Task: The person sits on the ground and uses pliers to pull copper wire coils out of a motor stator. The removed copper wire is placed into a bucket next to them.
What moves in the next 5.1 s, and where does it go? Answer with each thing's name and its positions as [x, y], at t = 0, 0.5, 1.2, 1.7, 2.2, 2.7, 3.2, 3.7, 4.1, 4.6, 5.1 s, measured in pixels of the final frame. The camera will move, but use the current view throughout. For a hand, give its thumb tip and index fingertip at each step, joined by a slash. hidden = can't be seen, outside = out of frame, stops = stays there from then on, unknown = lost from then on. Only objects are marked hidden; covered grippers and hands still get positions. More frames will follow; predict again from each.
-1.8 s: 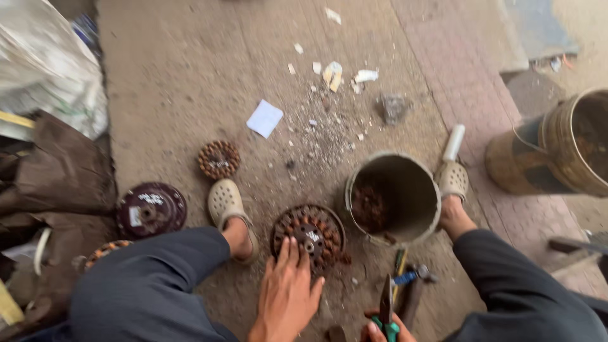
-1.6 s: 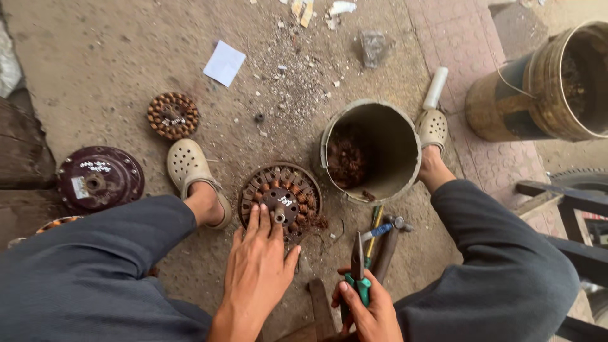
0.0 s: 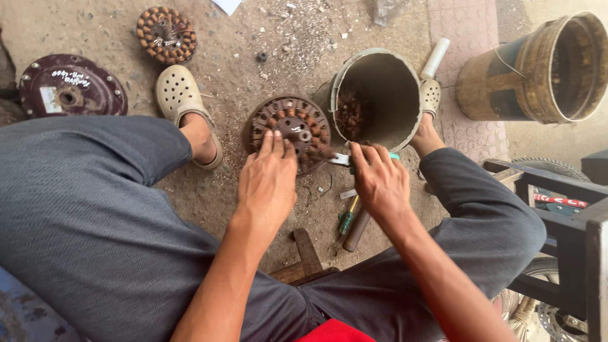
green-handled needle-nose pliers: [359, 160] [339, 189] [405, 135] [400, 156] [373, 193] [333, 194] [339, 186] [431, 159] [357, 214] [325, 208] [321, 201]
clump of copper wire: [323, 152] [319, 147] [401, 103] [392, 123] hidden hidden hidden hidden hidden hidden hidden
left hand: [280, 176]/[282, 136] [279, 172]/[283, 135] [289, 173]/[284, 137] [292, 170]/[287, 136] [293, 167]/[286, 135] [285, 150]/[288, 142] [279, 152]/[287, 144] [289, 148]/[287, 139] [299, 144]/[296, 125] stops
right hand: [363, 165]/[355, 143] [342, 176]/[323, 190] [402, 156]/[416, 130] [394, 172]/[409, 147] [371, 197]/[366, 191] [329, 197]/[327, 203] [330, 188]/[332, 197] [416, 166]/[405, 160] [354, 215]/[351, 214] [317, 216]/[322, 216] [313, 205]/[318, 199]

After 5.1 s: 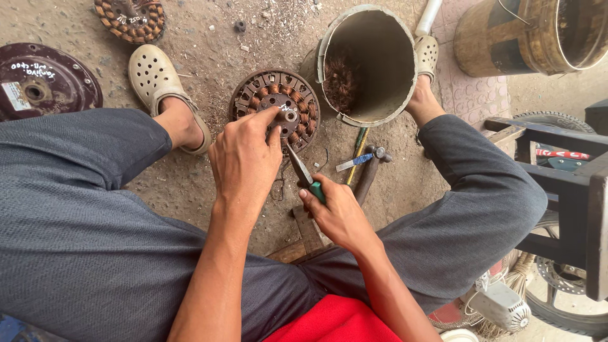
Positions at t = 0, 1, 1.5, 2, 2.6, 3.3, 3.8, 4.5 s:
green-handled needle-nose pliers: [311, 185] [319, 218] [340, 225] [393, 141] [320, 197] [312, 193] [313, 190] [306, 188]
copper-wound motor stator with shaft: [276, 111] [283, 111] [282, 113] [284, 108] [281, 109] [281, 108] [282, 107] [287, 98]
left hand: [277, 127]/[276, 108] [281, 140]/[271, 120] [283, 141]/[270, 123] [285, 151]/[280, 142] [282, 127]/[275, 121] [282, 128]/[274, 123] [289, 127]/[265, 86] [318, 108]/[284, 56]
right hand: [302, 190]/[308, 182] [311, 225]/[311, 225] [332, 232]/[326, 226] [386, 156]/[385, 138] [318, 200]/[306, 187] [309, 193]/[296, 191] [316, 192]/[307, 178] [302, 186]/[307, 163]

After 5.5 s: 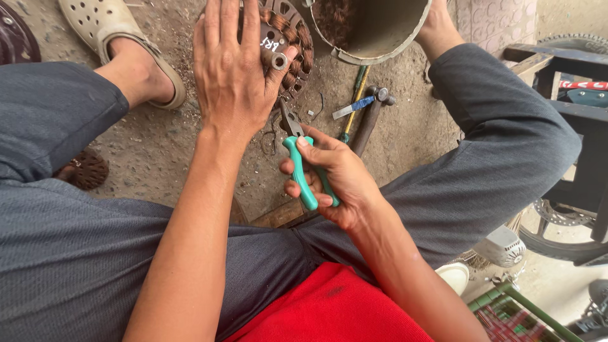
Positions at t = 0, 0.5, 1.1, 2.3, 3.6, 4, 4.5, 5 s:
green-handled needle-nose pliers: [300, 147] [303, 139] [326, 145] [322, 147] [336, 130] [343, 122] [336, 152] [324, 133]
left hand: [295, 48]/outside [287, 57]/outside [288, 54]/outside [290, 60]/outside [290, 56]/outside [292, 54]/outside [285, 59]/outside [291, 53]/[264, 18]
right hand: [302, 141]/[293, 132] [293, 151]/[309, 111] [317, 155]/[313, 113] [315, 154]/[311, 117] [348, 134]/[328, 118] [352, 124]/[340, 112] [330, 187]/[323, 127] [341, 169]/[310, 105]

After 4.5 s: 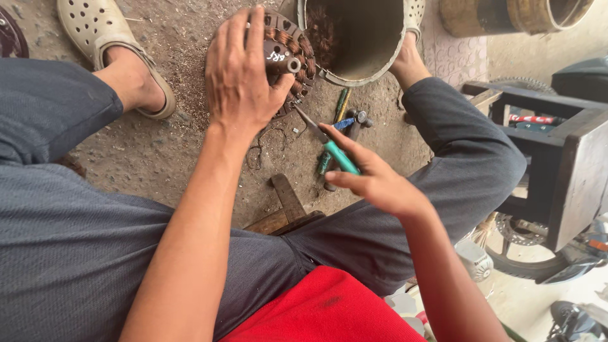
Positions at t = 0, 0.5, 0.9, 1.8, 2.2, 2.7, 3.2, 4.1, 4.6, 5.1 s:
green-handled needle-nose pliers: [333, 148] [322, 130] [323, 144] [321, 154] [327, 146] [326, 136] [325, 124] [335, 156] [315, 188] [348, 147]
copper-wound motor stator with shaft: [267, 62] [272, 63] [275, 66] [275, 64] [272, 64] [271, 65] [278, 70] [284, 61] [279, 62] [281, 72]
left hand: [286, 67]/[252, 7] [293, 61]/[272, 28] [283, 53]/[273, 23] [285, 51]/[273, 33] [287, 52]/[268, 30] [288, 48]/[264, 48] [293, 58]/[276, 42] [295, 48]/[283, 29] [292, 82]/[298, 25] [292, 83]/[307, 38]
right hand: [327, 179]/[321, 126] [337, 163]/[309, 106] [315, 172]/[306, 116] [308, 181]/[320, 130] [324, 171]/[317, 123] [322, 129]/[330, 132] [344, 153]/[312, 114] [344, 187]/[334, 131] [328, 211]/[307, 186] [349, 165]/[342, 140]

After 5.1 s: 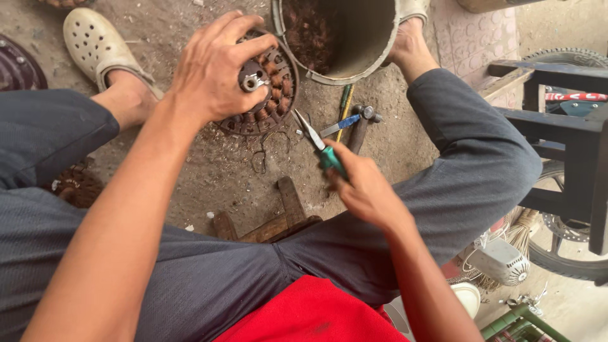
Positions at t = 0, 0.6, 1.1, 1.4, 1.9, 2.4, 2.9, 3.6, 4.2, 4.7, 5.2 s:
green-handled needle-nose pliers: [325, 153] [301, 160] [299, 149] [289, 127] [298, 144] [293, 152] [296, 155] [298, 149] [298, 149] [283, 130] [309, 151]
left hand: [264, 91]/[271, 43] [265, 81]/[263, 39] [271, 89]/[263, 40] [270, 85]/[264, 39] [271, 88]/[262, 41] [273, 89]/[262, 43] [274, 89]/[263, 44] [266, 78]/[257, 58] [265, 81]/[256, 58] [260, 73]/[258, 58] [261, 68]/[266, 40]
right hand: [326, 172]/[319, 146] [299, 181]/[288, 133] [306, 171]/[279, 129] [286, 139]/[275, 122] [300, 170]/[277, 125] [292, 177]/[275, 131] [290, 175]/[276, 132] [302, 178]/[278, 134] [302, 176]/[275, 132] [282, 149]/[279, 137] [326, 159]/[293, 134]

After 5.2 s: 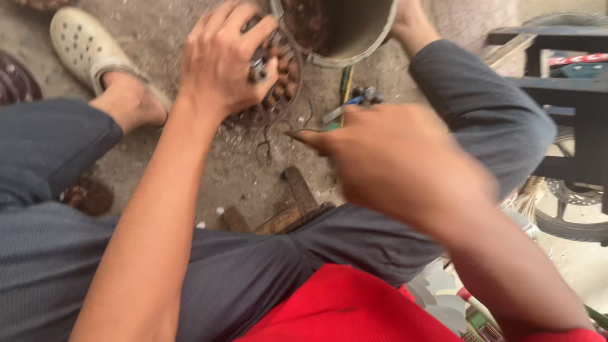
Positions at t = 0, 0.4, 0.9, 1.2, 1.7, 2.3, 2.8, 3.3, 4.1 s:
green-handled needle-nose pliers: [325, 141] [307, 158] [315, 148] [307, 142] [300, 134] [300, 137] [299, 132] [300, 129] [310, 143]
copper-wound motor stator with shaft: [253, 73] [253, 68] [260, 69] [258, 65] [251, 50] [251, 50] [252, 51] [258, 56] [251, 53]
left hand: [264, 56]/[267, 24] [259, 53]/[267, 22] [265, 56]/[270, 20] [262, 48]/[267, 16] [248, 25]/[266, 8] [248, 23]/[264, 2] [247, 22]/outside [249, 29]/[271, 11] [248, 38]/[260, 9]
right hand: [344, 148]/[306, 124] [311, 173]/[297, 122] [302, 164]/[309, 129] [293, 156]/[302, 120] [284, 149]/[291, 114] [285, 143]/[285, 113] [283, 139]/[288, 106] [282, 132]/[288, 101] [303, 152]/[309, 142]

